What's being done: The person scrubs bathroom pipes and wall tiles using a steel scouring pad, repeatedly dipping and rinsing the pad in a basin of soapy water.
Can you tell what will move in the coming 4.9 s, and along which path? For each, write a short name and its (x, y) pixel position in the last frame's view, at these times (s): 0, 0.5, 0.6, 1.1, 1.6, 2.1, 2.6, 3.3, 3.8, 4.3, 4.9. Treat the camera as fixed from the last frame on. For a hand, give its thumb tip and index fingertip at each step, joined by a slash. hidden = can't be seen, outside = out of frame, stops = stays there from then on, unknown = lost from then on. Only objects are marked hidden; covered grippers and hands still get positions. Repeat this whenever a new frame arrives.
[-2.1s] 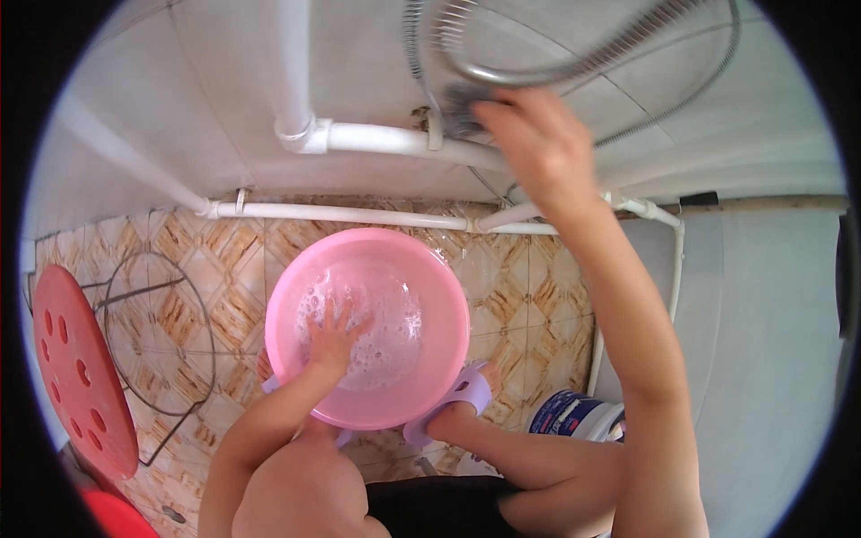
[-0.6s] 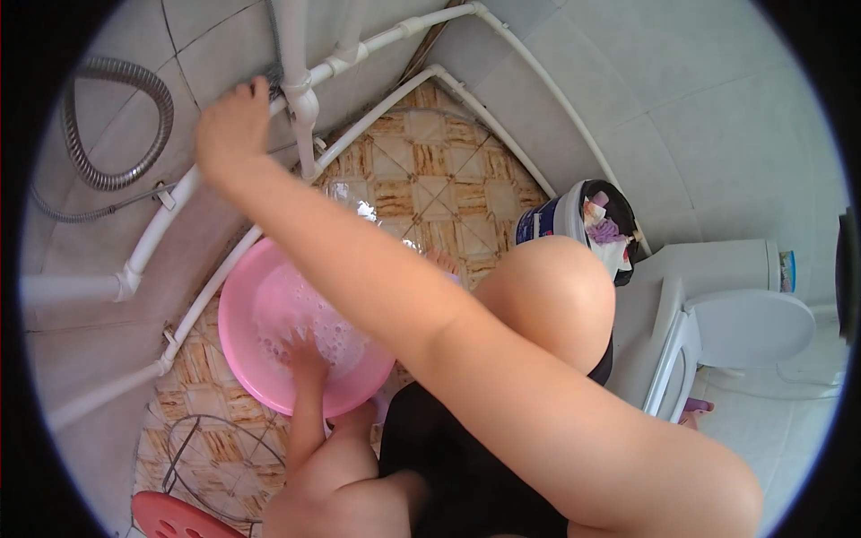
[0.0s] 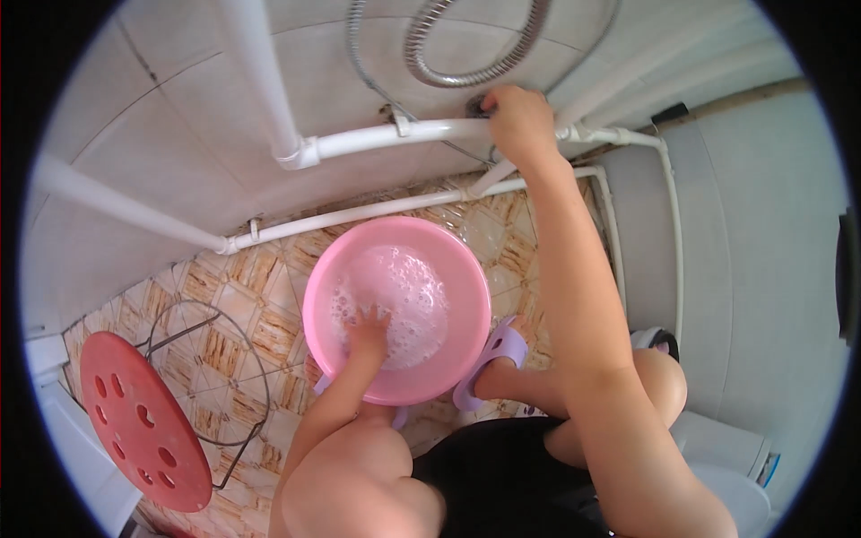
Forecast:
steel scouring pad: (480, 106) (435, 109) (461, 106) (408, 270) (341, 127) (342, 122) (350, 114) outside outside (387, 139) (558, 38)
right hand: (498, 109)/(492, 106) (458, 122)/(444, 105) (483, 120)/(470, 102) (425, 281)/(416, 264) (361, 148)/(355, 132) (358, 122)/(357, 121) (356, 120)/(352, 110) (335, 5)/outside (316, 25)/(317, 26) (395, 153)/(393, 132) (540, 49)/(558, 42)

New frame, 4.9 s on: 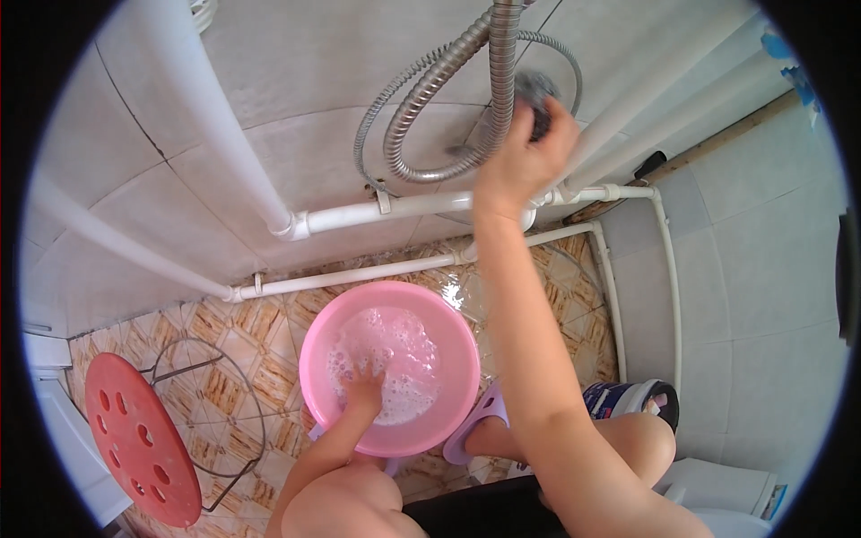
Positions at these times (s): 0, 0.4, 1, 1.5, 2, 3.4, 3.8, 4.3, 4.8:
steel scouring pad: (530, 102) (528, 103) (441, 158) (422, 304) (404, 299) (458, 185) (397, 293) (404, 341) (412, 296)
left hand: (373, 396)/(382, 370) (372, 396)/(381, 369) (375, 398)/(382, 365) (372, 392)/(381, 372) (360, 392)/(355, 359) (369, 398)/(364, 363) (373, 354)/(364, 341) (415, 356)/(394, 334) (428, 306)/(419, 286)
right hand: (513, 116)/(530, 106) (506, 102)/(528, 88) (459, 170)/(460, 149) (422, 308)/(424, 297) (406, 306)/(412, 292) (456, 191)/(460, 186) (395, 297)/(407, 283) (455, 347)/(446, 338) (512, 305)/(504, 298)

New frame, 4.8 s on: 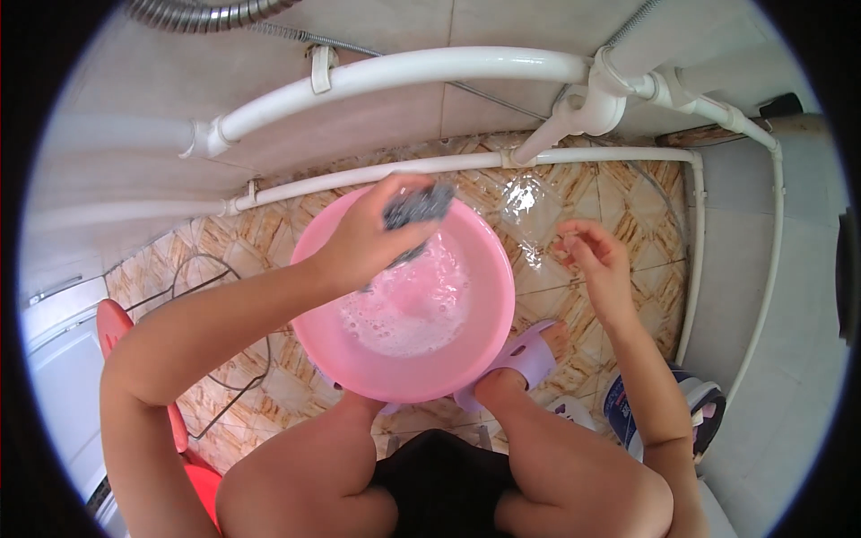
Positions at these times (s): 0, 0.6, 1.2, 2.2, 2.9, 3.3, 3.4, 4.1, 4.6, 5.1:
steel scouring pad: (417, 211) (523, 132) (540, 114) (560, 107) (526, 111) (554, 111) (553, 109) (517, 125) (430, 253) (365, 299)
left hand: (436, 229)/(432, 196) (561, 96)/(572, 95) (556, 118)/(559, 95) (573, 96)/(573, 92) (525, 104)/(518, 87) (557, 109)/(557, 94) (553, 103)/(556, 87) (518, 136)/(531, 116) (428, 244)/(448, 229) (388, 320)/(390, 281)
right hand: (567, 240)/(558, 228) (573, 139)/(592, 113) (609, 124)/(597, 85) (617, 104)/(602, 85) (588, 90)/(575, 73) (621, 105)/(599, 93) (624, 104)/(603, 93) (622, 105)/(600, 90) (583, 94)/(552, 88) (495, 288)/(485, 287)

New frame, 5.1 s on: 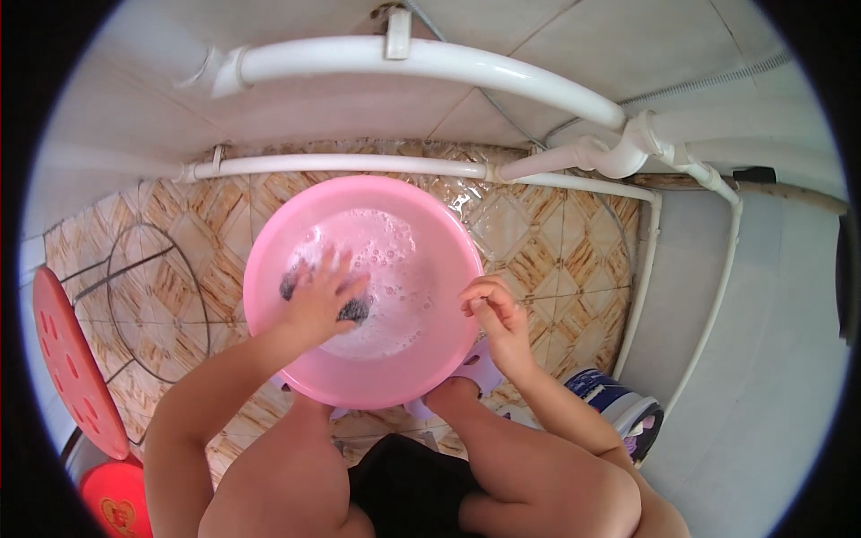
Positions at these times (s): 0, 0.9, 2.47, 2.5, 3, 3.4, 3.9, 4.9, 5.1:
steel scouring pad: (330, 296) (565, 190) (602, 197) (606, 206) (599, 191) (597, 192) (564, 259) (571, 182) (575, 192)
left hand: (351, 320)/(358, 280) (567, 234)/(558, 152) (577, 173)/(573, 154) (578, 171)/(574, 152) (580, 172)/(575, 154) (581, 172)/(576, 153) (575, 181)/(560, 146) (574, 164)/(563, 154) (576, 164)/(564, 157)
right hand: (475, 300)/(465, 298) (577, 202)/(581, 174) (606, 137)/(593, 133) (605, 149)/(598, 145) (609, 128)/(596, 124) (628, 136)/(614, 129) (575, 213)/(575, 206) (595, 172)/(592, 160) (593, 171)/(590, 162)

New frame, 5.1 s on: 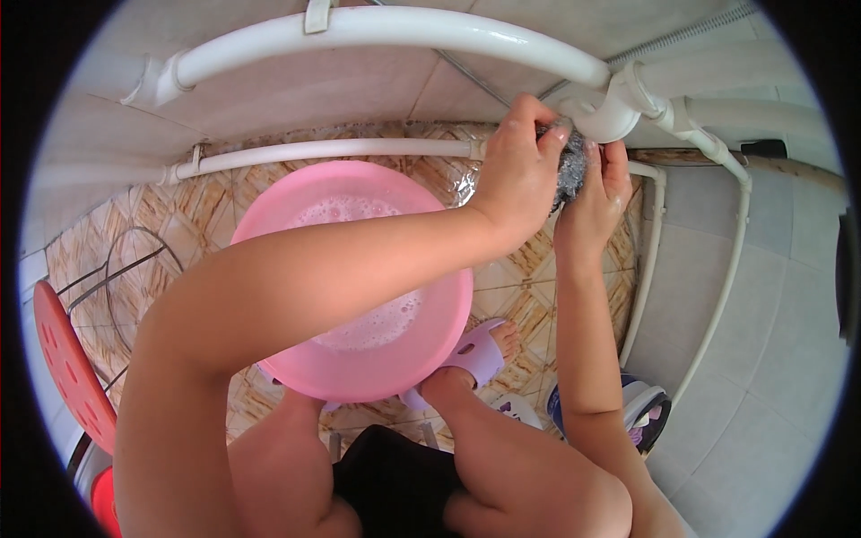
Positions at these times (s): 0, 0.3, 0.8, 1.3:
steel scouring pad: (566, 164) (555, 144) (568, 129) (520, 150)
left hand: (565, 132)/(553, 126) (554, 94)/(543, 93) (558, 89)/(551, 90) (522, 123)/(507, 113)
right hand: (587, 141)/(584, 132) (582, 137)/(586, 126) (581, 138)/(590, 117) (551, 170)/(578, 147)

